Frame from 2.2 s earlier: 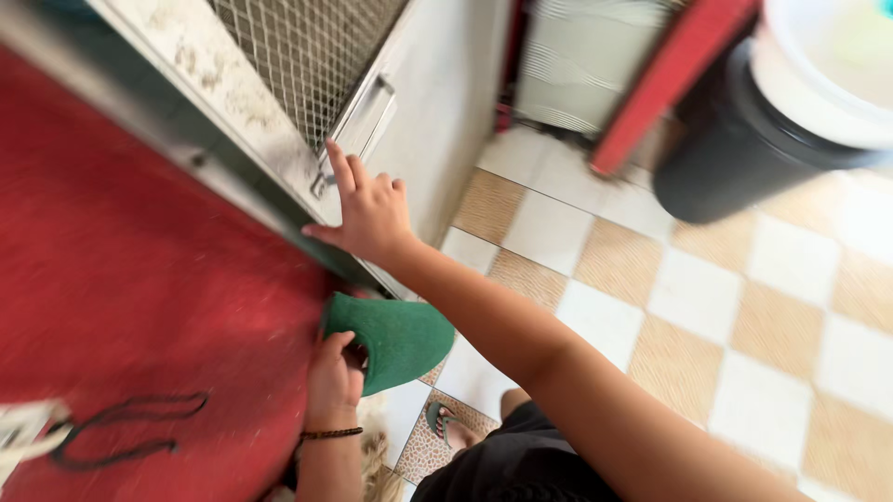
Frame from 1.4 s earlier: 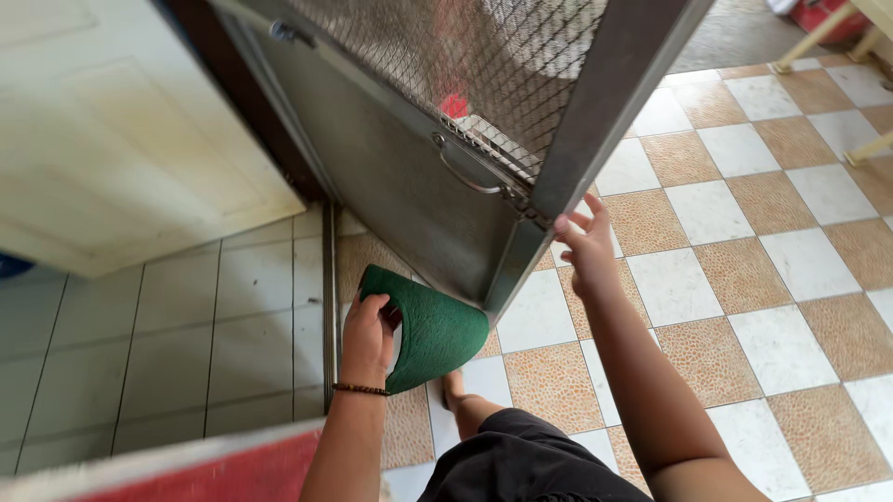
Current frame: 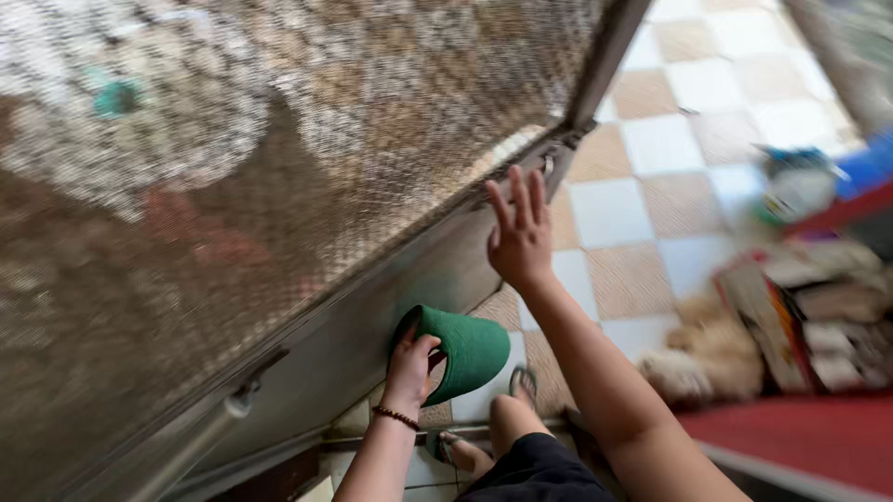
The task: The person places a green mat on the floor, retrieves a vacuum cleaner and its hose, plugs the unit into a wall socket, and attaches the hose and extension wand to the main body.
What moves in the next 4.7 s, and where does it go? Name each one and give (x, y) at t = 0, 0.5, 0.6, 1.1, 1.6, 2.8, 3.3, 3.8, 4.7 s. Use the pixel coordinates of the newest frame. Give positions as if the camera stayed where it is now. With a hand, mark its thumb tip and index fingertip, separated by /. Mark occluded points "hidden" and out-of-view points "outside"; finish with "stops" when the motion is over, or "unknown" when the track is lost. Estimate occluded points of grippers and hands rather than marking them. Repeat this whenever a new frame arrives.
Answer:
green mat: (460, 350) (525, 312) (539, 315) (605, 371) outside hidden hidden hidden hidden
metal screen door: (335, 251) (396, 209) (408, 196) (532, 156) hidden hidden hidden hidden hidden
left hand: (433, 338)/(433, 320) (503, 299)/(501, 293) (519, 295)/(520, 287) (626, 307)/(622, 313) outside unknown
right hand: (502, 226)/(493, 183) (525, 207)/(512, 167) (530, 206)/(513, 165) (593, 240)/(582, 184) outside outside unknown

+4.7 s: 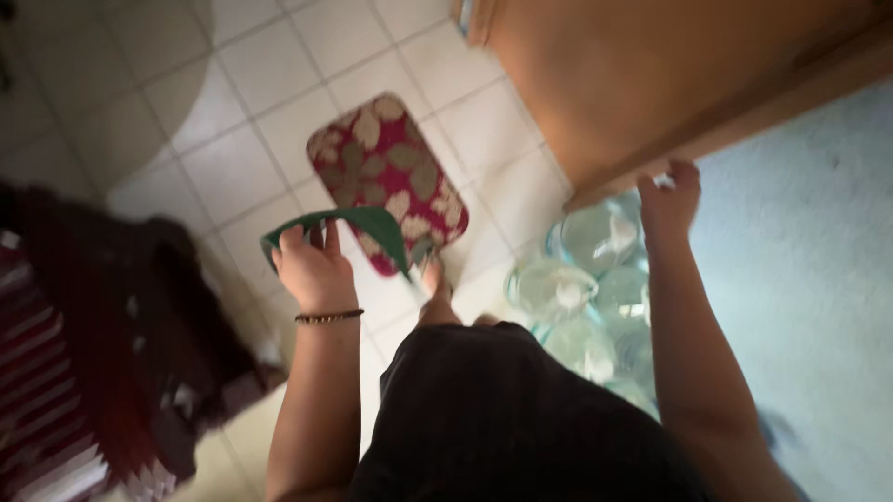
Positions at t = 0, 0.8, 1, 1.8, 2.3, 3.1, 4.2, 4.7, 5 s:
green mat: (356, 227) (350, 113) (350, 118) (431, 91) (438, 129) (445, 119) (495, 92) (432, 124) (410, 138)
left hand: (296, 227)/(286, 223) (299, 112)/(290, 115) (319, 112)/(312, 112) (396, 88)/(388, 86) (410, 133)/(399, 135) (430, 128)/(425, 128) (436, 80)/(432, 80) (381, 150)/(377, 146) (326, 136)/(329, 137)
right hand: (643, 181)/(670, 164) (592, 196)/(611, 185) (573, 217)/(590, 208) (440, 192)/(457, 190) (528, 159)/(531, 153) (546, 158)/(551, 152) (579, 115)/(581, 109) (519, 128)/(520, 120) (464, 90)/(464, 90)

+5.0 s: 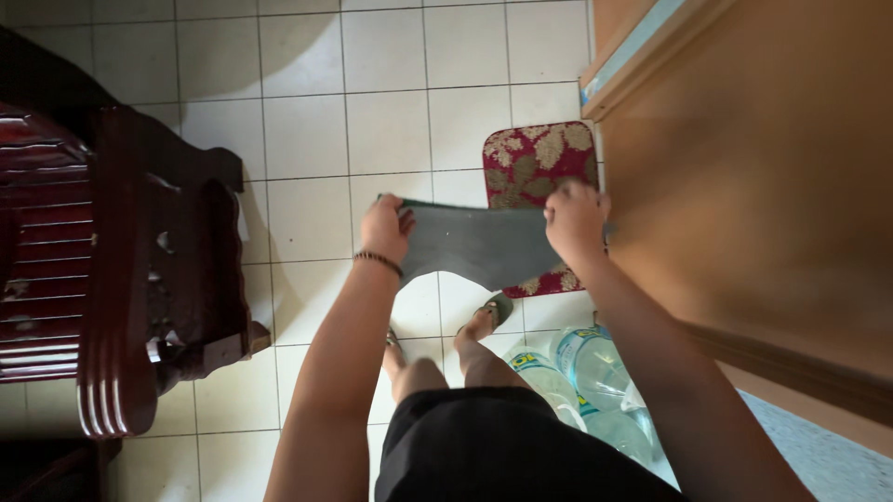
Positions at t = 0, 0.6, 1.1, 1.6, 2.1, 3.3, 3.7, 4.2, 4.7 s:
green mat: (474, 243) (431, 195) (406, 231) stops
left hand: (395, 198)/(398, 197) (357, 279)/(360, 263) (289, 342)/(286, 353) (279, 374)/(274, 378) (265, 375)/(256, 375) (295, 346)/(293, 331) (331, 401)/(335, 354) (286, 261)/(322, 260) (106, 46)/(148, 30)
right hand: (550, 211)/(551, 212) (492, 265)/(492, 266) (478, 395)/(489, 386) (454, 387)/(464, 379) (477, 384)/(488, 379) (421, 320)/(434, 315) (346, 317)/(307, 316) (154, 362)/(144, 311) (247, 67)/(248, 49)

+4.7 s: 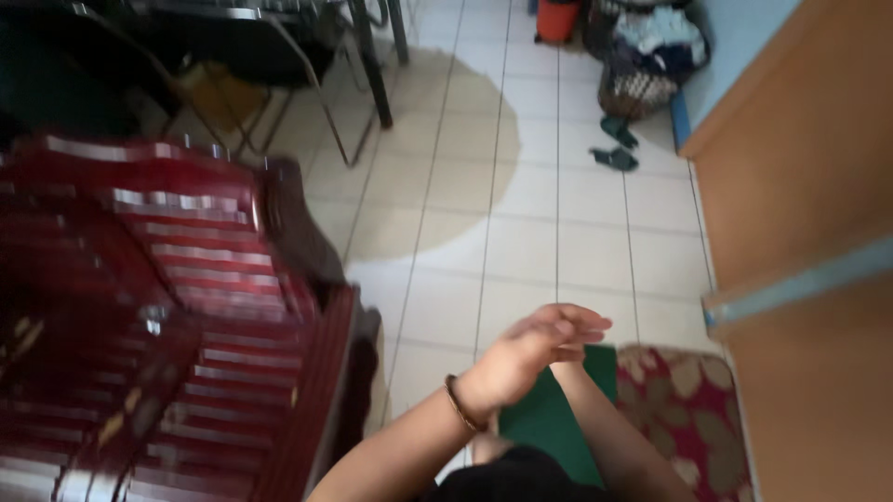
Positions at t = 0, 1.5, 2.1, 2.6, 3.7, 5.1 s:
black and red vacuum cleaner: (557, 17) (557, 17) (557, 17) (557, 17) (551, 17) outside
left hand: (559, 338)/(586, 330) outside outside outside outside outside
right hand: (542, 311)/(534, 292) outside outside outside (569, 1)/(567, 9) outside

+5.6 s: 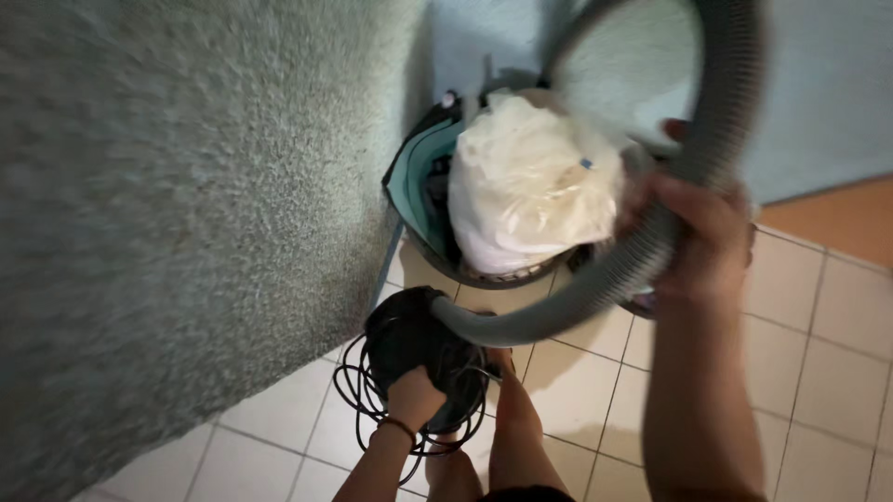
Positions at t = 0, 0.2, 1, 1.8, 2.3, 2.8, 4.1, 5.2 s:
black and red vacuum cleaner: (423, 360) (431, 376) (596, 419) outside outside outside outside outside
grey vacuum hose: (684, 195) outside outside outside outside outside outside outside
black power cord with plug: (405, 390) (413, 395) (579, 396) outside outside outside outside outside
left hand: (437, 391)/(428, 379) (443, 404)/(437, 392) (617, 442)/(606, 415) outside outside outside outside outside
right hand: (674, 191)/(667, 139) outside outside outside outside outside outside outside

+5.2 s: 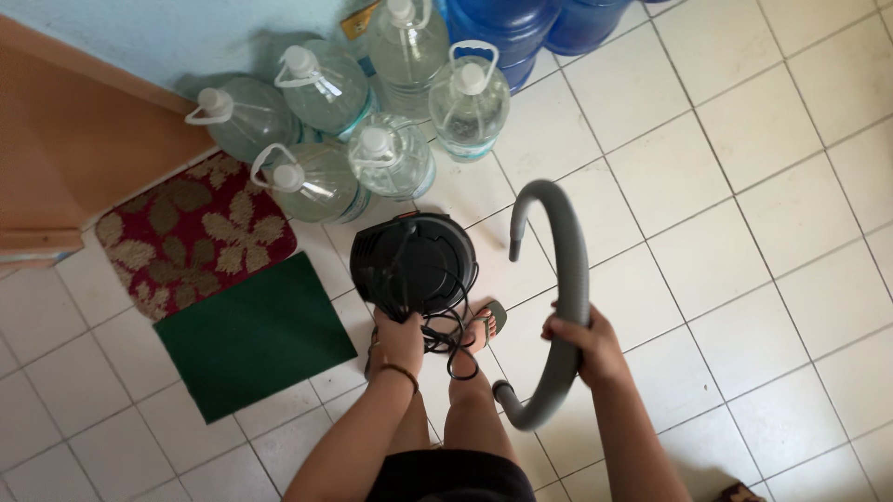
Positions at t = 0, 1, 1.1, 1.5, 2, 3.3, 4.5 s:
grey vacuum hose: (572, 286) (580, 305) (624, 314) outside outside outside (595, 19)
black power cord with plug: (435, 323) (483, 378) (481, 389) (522, 368) (632, 326) (468, 151) (505, 61)
left hand: (415, 315)/(389, 297) (491, 440)/(477, 384) (495, 437)/(483, 381) (527, 318)/(523, 277) (557, 146)/(549, 169) (362, 43)/(373, 50) outside/(561, 10)
right hand: (556, 323)/(554, 304) (576, 318)/(552, 286) (623, 342)/(595, 292) outside outside outside (608, 14)/(593, 23)

